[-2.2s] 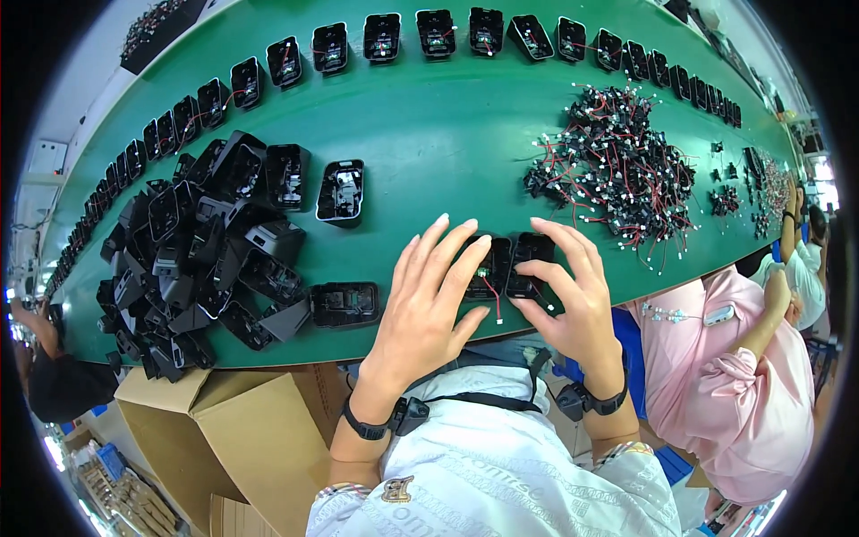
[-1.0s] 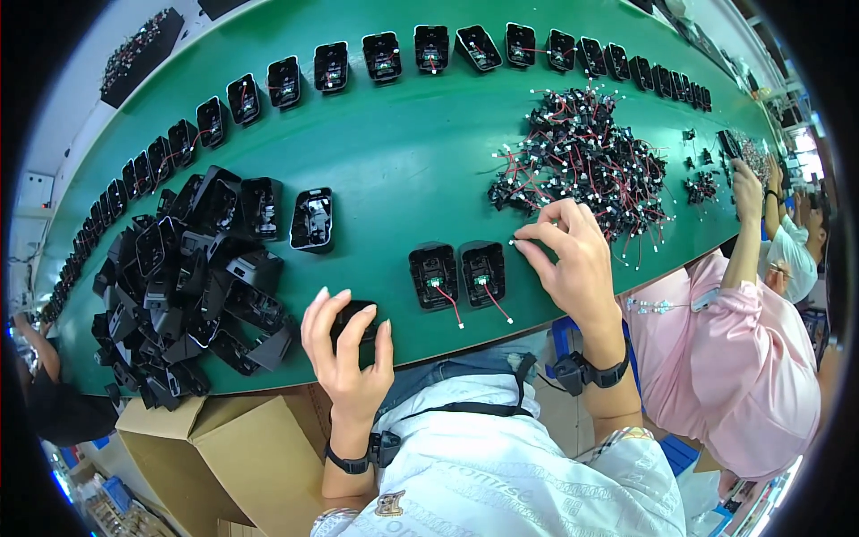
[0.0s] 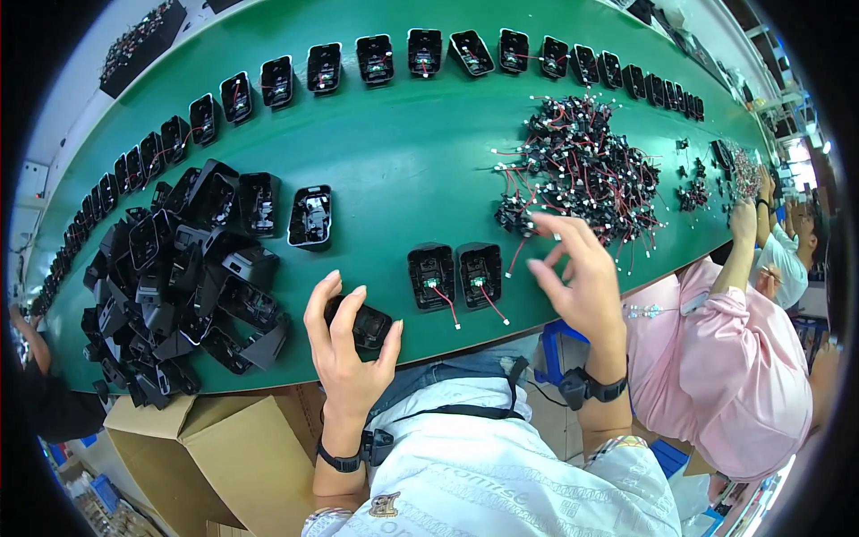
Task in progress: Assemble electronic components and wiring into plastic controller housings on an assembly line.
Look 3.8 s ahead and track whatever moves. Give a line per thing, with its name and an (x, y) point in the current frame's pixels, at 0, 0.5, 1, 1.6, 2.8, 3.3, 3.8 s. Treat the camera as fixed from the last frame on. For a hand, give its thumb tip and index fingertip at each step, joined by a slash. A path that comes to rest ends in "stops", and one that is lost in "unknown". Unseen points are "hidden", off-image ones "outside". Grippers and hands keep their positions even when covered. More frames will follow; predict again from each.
black plastic controller housing: (358, 325) (361, 326) (364, 326) (364, 325) (407, 353) (393, 341) (409, 361)
tangled bunch of wired components: (514, 215) (509, 216) (491, 165) (468, 182) stops
small circuit component with red wire: hidden hidden hidden (525, 162) (451, 368) (439, 370) (440, 391)
left hand: (391, 326)/(359, 291) (393, 325)/(363, 289) (392, 325)/(364, 291) (395, 326)/(349, 284) (450, 373)/(436, 335) (440, 384)/(425, 339) (461, 388)/(401, 312)
right hand: (544, 258)/(543, 218) (533, 229)/(531, 194) (486, 183)/(490, 147) (501, 185)/(490, 141) (452, 349)/(466, 328) (453, 370)/(441, 354) (441, 388)/(447, 377)

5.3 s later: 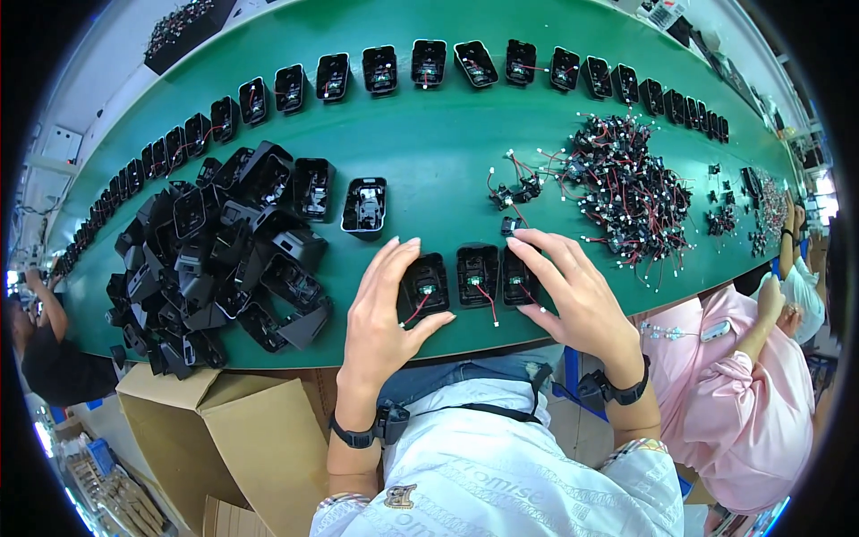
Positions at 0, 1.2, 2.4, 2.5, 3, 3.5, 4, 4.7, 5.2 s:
black plastic controller housing: (365, 205) hidden (374, 295) (379, 298) (485, 342) (468, 345) (460, 348) (458, 369) (467, 370)
small circuit component with red wire: hidden hidden (552, 168) (552, 170) (509, 304) (497, 314) (497, 335) (511, 357) (494, 389)
left hand: (448, 313)/(416, 247) (361, 236)/(371, 185) (392, 326)/(355, 227) (400, 330)/(360, 227) (512, 391)/(490, 278) (496, 389)/(479, 282) (466, 403)/(484, 284) (479, 404)/(485, 320) (456, 435)/(486, 314)
right hand: (532, 312)/(513, 245) (488, 173)/(486, 164) (565, 164)/(552, 152) (569, 173)/(553, 153) (524, 323)/(512, 277) (514, 328)/(514, 312) (501, 342)/(498, 334) (507, 372)/(520, 354) (497, 402)/(500, 379)

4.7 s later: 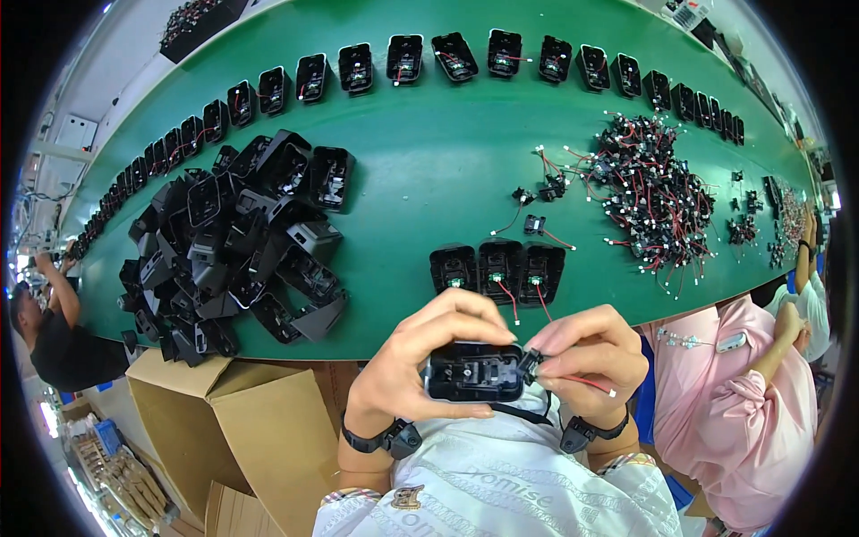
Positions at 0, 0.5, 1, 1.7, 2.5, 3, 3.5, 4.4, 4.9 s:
black plastic controller housing: (474, 372) (483, 373) (489, 357) (477, 337) (476, 360) (482, 351) (484, 361) (596, 284) (578, 285)
small circuit component with red wire: (529, 362) (510, 394) (500, 370) (488, 354) (488, 378) (490, 372) (538, 339) (597, 293) (574, 290)
left hand: (493, 407)/(505, 324) (468, 438)/(505, 316) (470, 391)/(500, 312) (453, 384)/(478, 283) (451, 381)/(486, 311) (447, 373)/(486, 300) (473, 373)/(496, 309) (432, 317)/(416, 278) (478, 328)/(472, 252)
right hand: (524, 377)/(539, 361) (511, 408)/(517, 385) (496, 380)/(505, 366) (494, 363)/(498, 347) (491, 383)/(504, 374) (497, 379)/(510, 367) (505, 385)/(512, 372) (573, 314)/(604, 294) (550, 323)/(574, 281)

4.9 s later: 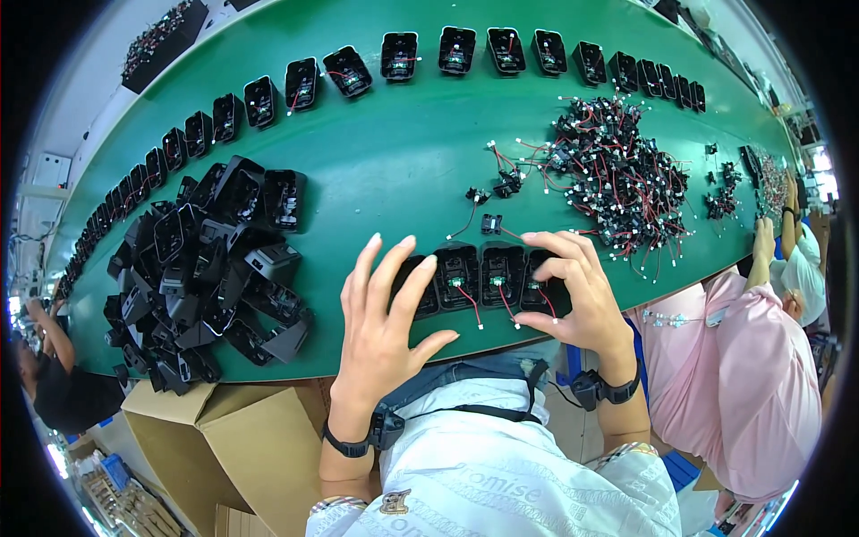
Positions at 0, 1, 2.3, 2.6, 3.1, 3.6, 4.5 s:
black plastic controller housing: (501, 274) (519, 273) (700, 104) (695, 100) (689, 104) (692, 104) (683, 102)
black plastic controller housing: (545, 281) hidden hidden (709, 108) (708, 111) (706, 108) (703, 103)
left hand: (447, 334)/(428, 261) (446, 306)/(433, 239) (430, 318)/(408, 257) (427, 318)/(407, 258) (431, 314)/(409, 253) (435, 309)/(416, 248) (437, 304)/(418, 245)
right hand: (521, 321)/(540, 278) (508, 313)/(509, 223) (697, 120)/(700, 87) (694, 124)/(698, 82) (697, 126)/(706, 97) (687, 117)/(696, 84) (696, 124)/(701, 84)

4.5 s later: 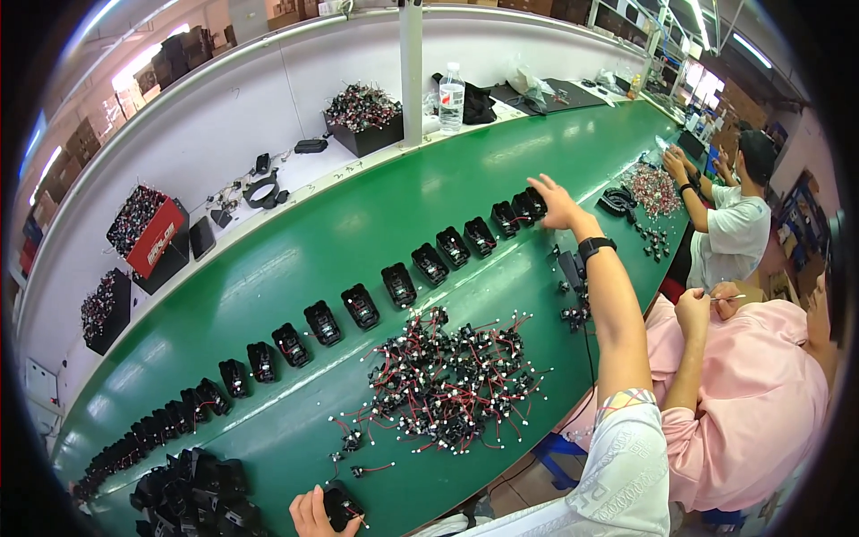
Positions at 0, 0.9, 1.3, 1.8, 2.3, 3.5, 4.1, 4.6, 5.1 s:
black plastic controller housing: (341, 505) (350, 487) (349, 495) (346, 499) (345, 490) (348, 485) (344, 484) stops
black plastic controller housing: (523, 208) (498, 227) stops
black plastic controller housing: (536, 201) (513, 219) stops
left hand: (357, 514)/(318, 488) (326, 534)/(287, 514) (318, 534)/(291, 513) (318, 532)/(298, 511) (319, 531)/(302, 509) (301, 534)/(301, 507) stops
right hand: (543, 222)/(529, 177) (358, 525)/(310, 490) (339, 524)/(300, 493) (337, 529)/(303, 490) (338, 524)/(308, 490) (329, 515)/(313, 498) stops

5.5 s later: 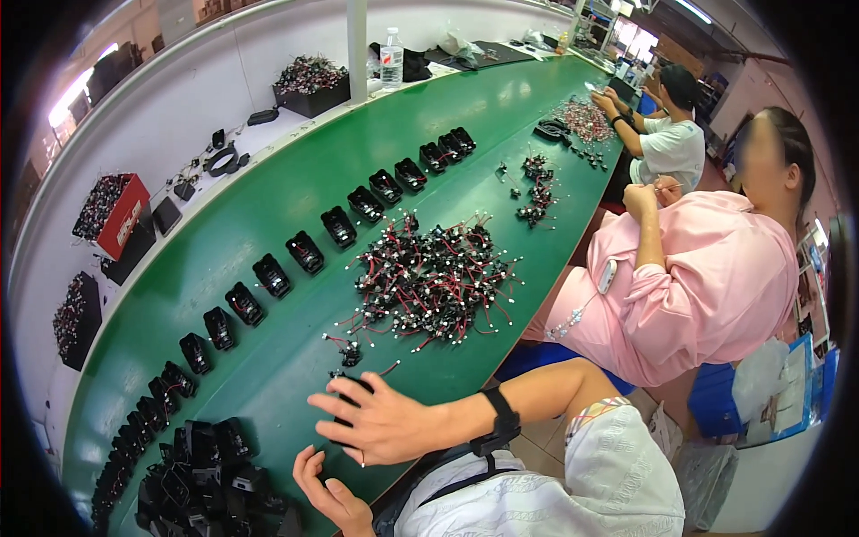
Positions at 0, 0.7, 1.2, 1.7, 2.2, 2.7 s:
black plastic controller housing: (354, 392) hidden hidden hidden (487, 127) (487, 127)
black plastic controller housing: (341, 420) (470, 130) (473, 132) stops
left hand: (329, 479)/(321, 457) (350, 429)/(310, 412) (369, 424)/(318, 408) unknown
right hand: (349, 446)/(326, 424) (466, 142)/(464, 125) (470, 140)/(468, 128) (467, 145)/(461, 124) (478, 132)/(474, 102) (381, 412)/(369, 390)

